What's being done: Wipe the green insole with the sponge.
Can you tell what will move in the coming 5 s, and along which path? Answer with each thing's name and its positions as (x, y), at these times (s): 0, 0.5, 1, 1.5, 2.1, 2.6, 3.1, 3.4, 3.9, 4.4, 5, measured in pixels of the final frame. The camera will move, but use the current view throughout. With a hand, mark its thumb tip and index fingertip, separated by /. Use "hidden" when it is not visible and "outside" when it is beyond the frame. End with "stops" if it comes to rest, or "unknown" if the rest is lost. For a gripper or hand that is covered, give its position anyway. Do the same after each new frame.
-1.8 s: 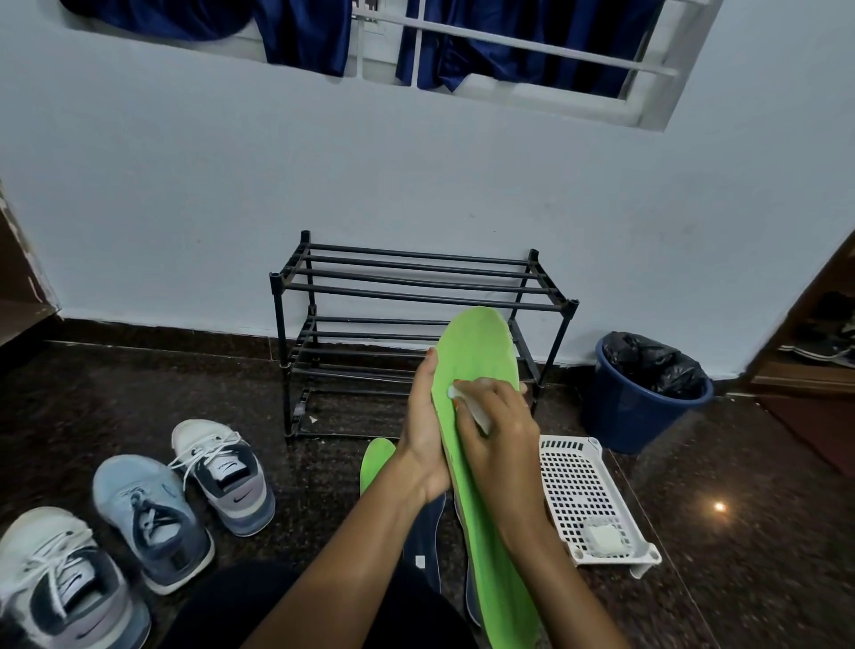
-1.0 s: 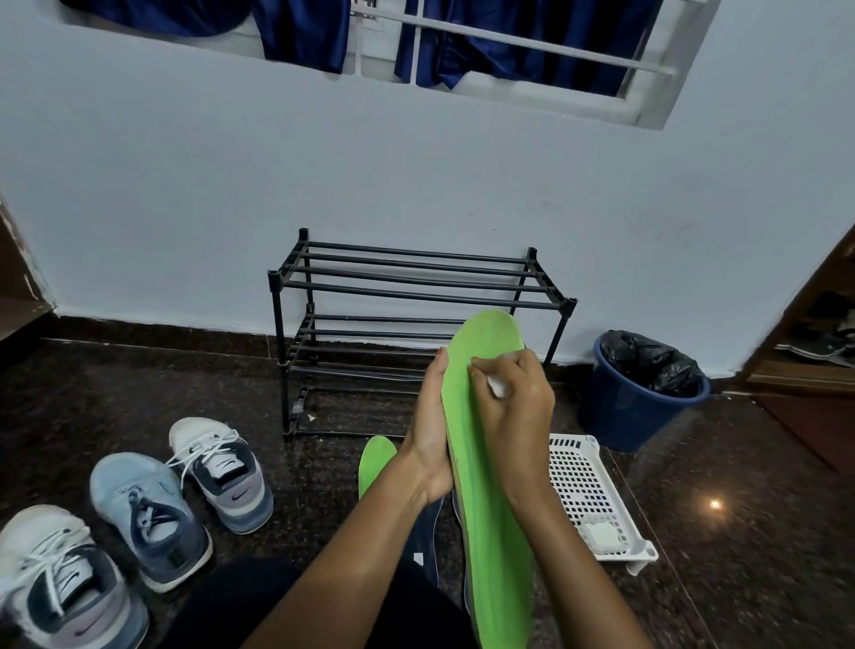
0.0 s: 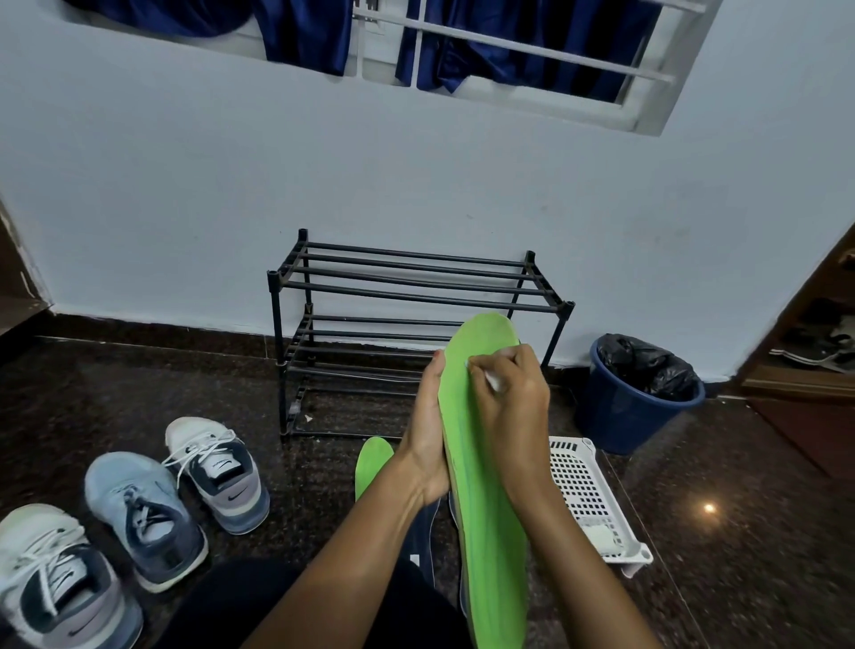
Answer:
small white sponge: (493, 377) (487, 379) (485, 386) (476, 399) (473, 402) (483, 387) (497, 373) (470, 399) (476, 387) (491, 378) (487, 395)
right hand: (475, 368)/(470, 362) (471, 370)/(465, 364) (468, 377)/(461, 370) (459, 392)/(452, 386) (455, 396)/(444, 388) (466, 379)/(460, 367) (482, 368)/(481, 356) (456, 392)/(448, 381) (460, 379)/(453, 372) (478, 372)/(470, 367) (473, 389)/(463, 381)

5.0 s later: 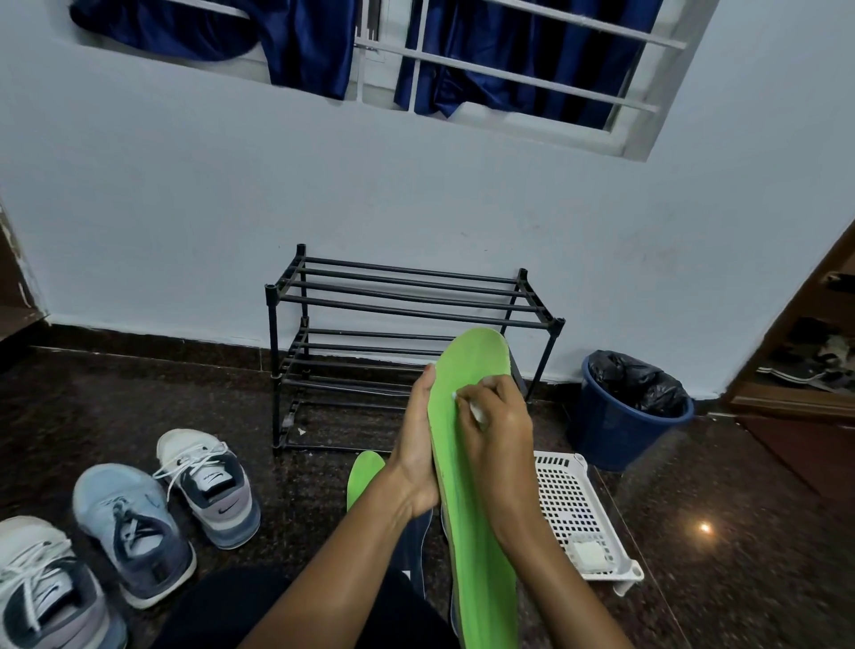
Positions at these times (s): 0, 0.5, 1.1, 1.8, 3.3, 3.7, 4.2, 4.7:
small white sponge: (477, 408) (477, 410) (471, 416) (470, 412) (461, 448) (467, 430) (469, 439) (463, 458)
right hand: (463, 402)/(454, 394) (463, 407)/(455, 397) (455, 411)/(446, 404) (455, 406)/(446, 401) (445, 439)/(432, 434) (454, 424)/(443, 417) (455, 432)/(443, 427) (444, 452)/(430, 445)

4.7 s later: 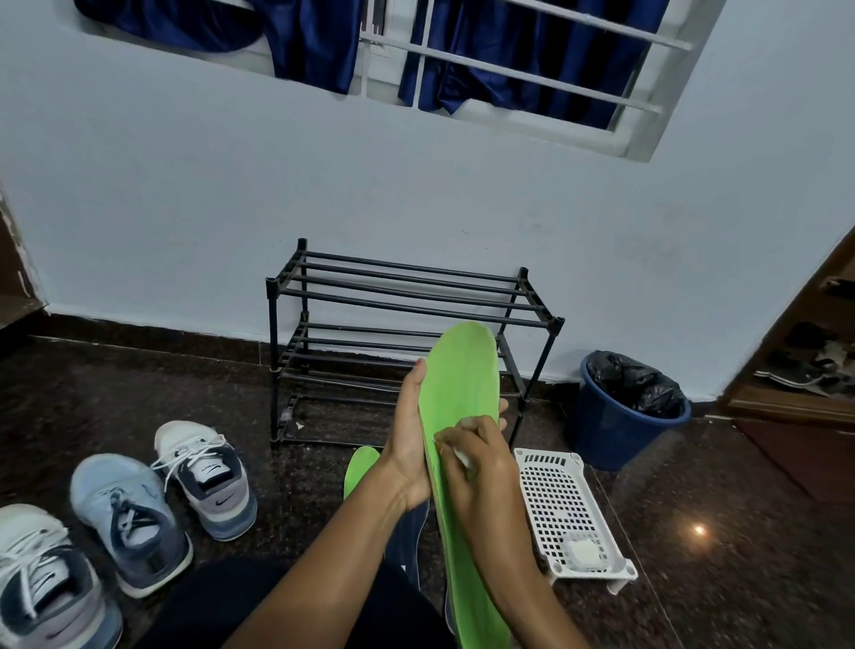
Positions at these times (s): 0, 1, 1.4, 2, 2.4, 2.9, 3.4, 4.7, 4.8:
small white sponge: (461, 452) (468, 421) (468, 451) (463, 438) (476, 401) (486, 383) (465, 409) (474, 411) (479, 400)
left hand: (423, 362)/(493, 396) (427, 365)/(495, 394) (430, 364)/(499, 398) (427, 365)/(498, 399) (424, 364)/(490, 387) (432, 364)/(494, 387) (427, 360)/(496, 383) (418, 360)/(481, 380) (421, 360)/(485, 377)
right hand: (442, 446)/(428, 439) (452, 416)/(444, 409) (447, 445)/(435, 435) (445, 437)/(430, 425) (461, 397)/(449, 387) (473, 378)/(462, 371) (453, 402)/(443, 392) (459, 402)/(454, 391) (468, 389)/(463, 380)

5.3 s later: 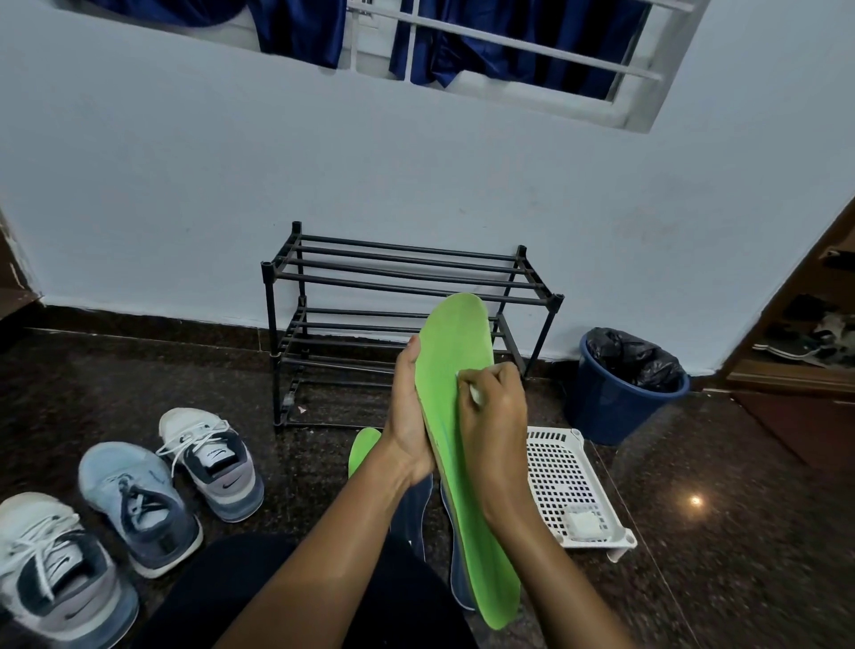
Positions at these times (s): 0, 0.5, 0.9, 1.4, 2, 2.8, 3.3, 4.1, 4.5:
small white sponge: (476, 392) (484, 381) (490, 377) (479, 398) (471, 398) (481, 367) (457, 386) (471, 357) (456, 387)
left hand: (422, 338)/(484, 359) (424, 340)/(487, 360) (426, 340)/(490, 358) (421, 340)/(485, 361) (417, 337)/(478, 357) (427, 340)/(488, 355) (424, 343)/(488, 372) (432, 342)/(491, 361) (426, 346)/(492, 377)
right hand: (466, 384)/(459, 373) (475, 375)/(468, 366) (481, 369)/(474, 362) (469, 392)/(460, 386) (461, 394)/(449, 384) (469, 362)/(461, 353) (446, 380)/(433, 371) (455, 347)/(446, 339) (442, 381)/(429, 372)

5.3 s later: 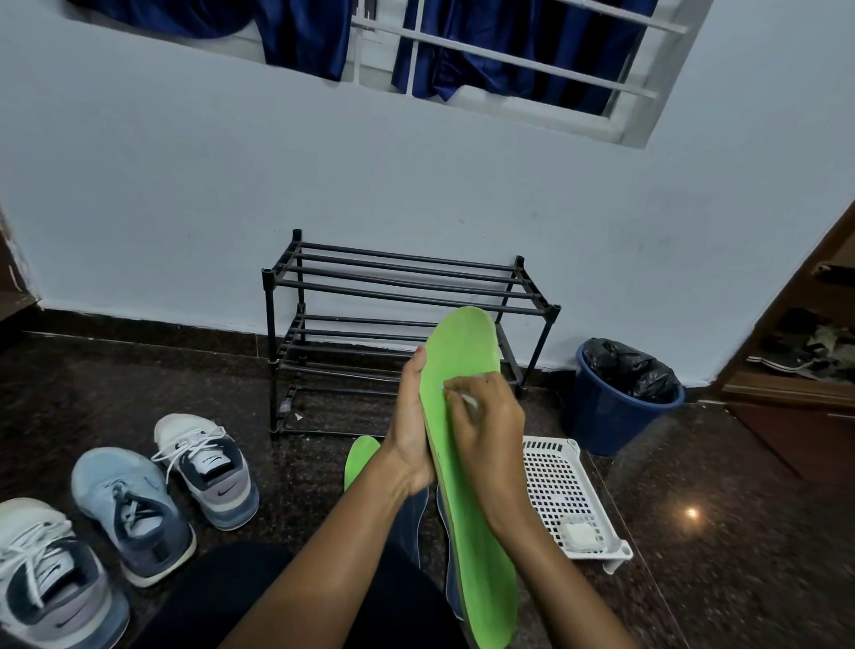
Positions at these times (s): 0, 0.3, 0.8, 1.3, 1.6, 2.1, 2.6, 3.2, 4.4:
small white sponge: (468, 400) (490, 383) (493, 389) (473, 411) (479, 400) (472, 397) (478, 401) (468, 410) (481, 410)
right hand: (455, 392)/(444, 383) (477, 376)/(469, 366) (479, 380)/(470, 372) (463, 405)/(452, 398) (466, 393)/(457, 387) (463, 390)/(453, 382) (466, 395)/(456, 389) (458, 406)/(447, 399) (473, 407)/(464, 400)

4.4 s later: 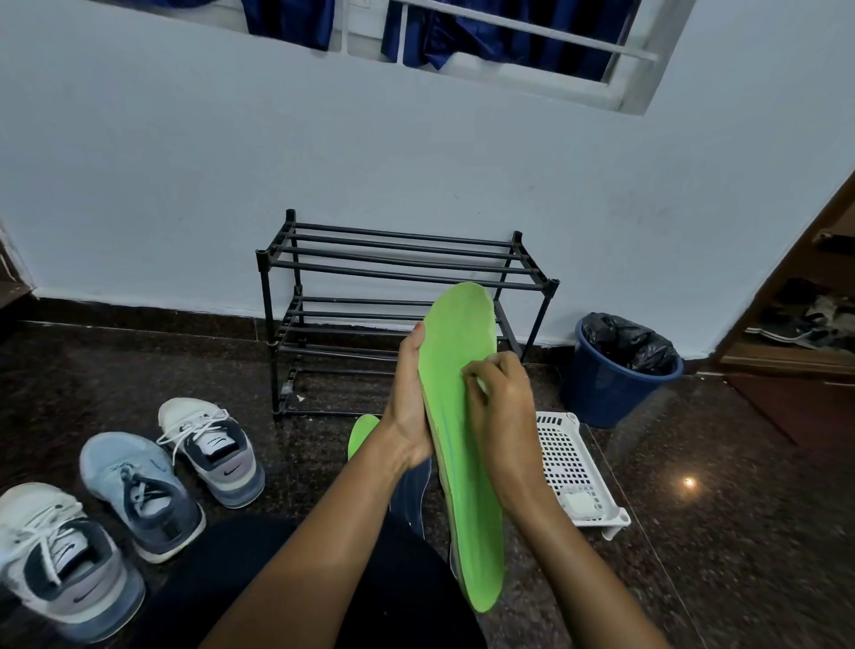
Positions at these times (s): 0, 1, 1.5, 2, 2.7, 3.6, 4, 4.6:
bright green insole: (462, 431) (457, 426) (456, 425) (458, 426) (457, 425) (464, 395) (454, 404) (456, 409)
small white sponge: (480, 383) (448, 410) (461, 393) (473, 384) (466, 394) (472, 364) (459, 392) (459, 382)
left hand: (423, 327)/(483, 351) (413, 326)/(475, 347) (411, 325)/(475, 348) (415, 327)/(476, 347) (408, 324)/(480, 346) (463, 328)/(500, 341) (396, 315)/(493, 337) (398, 317)/(494, 340)
right hand: (471, 380)/(462, 374) (439, 409)/(424, 398) (457, 393)/(442, 384) (465, 376)/(453, 371) (454, 391)/(444, 381) (460, 360)/(451, 341) (454, 394)/(442, 372) (442, 374)/(437, 368)

